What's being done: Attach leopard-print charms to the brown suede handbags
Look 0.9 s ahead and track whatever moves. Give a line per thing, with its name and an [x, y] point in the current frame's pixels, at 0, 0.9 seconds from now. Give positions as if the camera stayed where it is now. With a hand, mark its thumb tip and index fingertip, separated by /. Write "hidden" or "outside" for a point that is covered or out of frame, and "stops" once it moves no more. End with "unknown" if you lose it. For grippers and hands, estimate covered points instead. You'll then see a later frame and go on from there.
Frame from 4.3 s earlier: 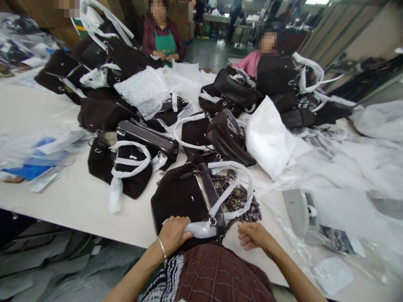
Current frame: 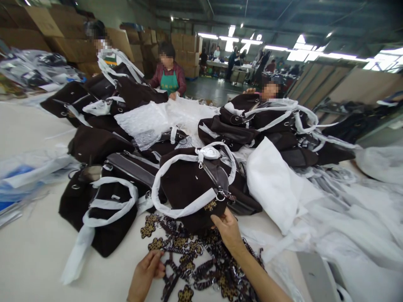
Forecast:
right hand: [212, 215]/[213, 207] [214, 205]/[217, 196]

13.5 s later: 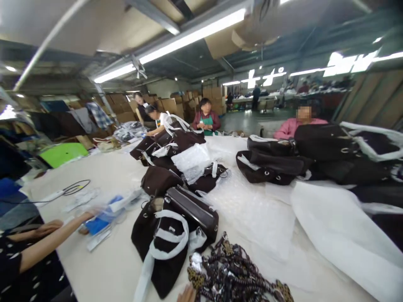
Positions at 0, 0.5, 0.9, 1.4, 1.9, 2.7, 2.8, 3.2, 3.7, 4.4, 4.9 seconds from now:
brown suede handbag: [192, 214] [192, 214] [192, 214] [191, 212] [183, 178] [184, 254] [181, 254] [167, 260] [150, 265] [150, 275] [147, 275]
pile of leopard-print charms: [229, 291] [210, 271] outside [198, 284] stops

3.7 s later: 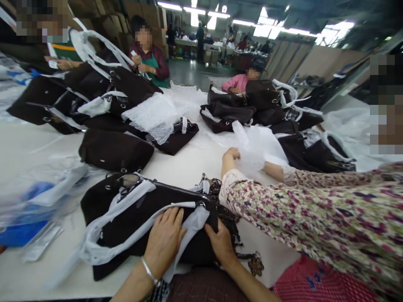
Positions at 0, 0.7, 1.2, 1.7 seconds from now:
left hand: [187, 227]/[188, 212] [200, 226]/[197, 223] [198, 233]/[196, 233] [194, 231]/[194, 220]
right hand: [207, 222]/[207, 214] [205, 231]/[204, 223] [203, 219]/[194, 211] [201, 213]/[196, 209]

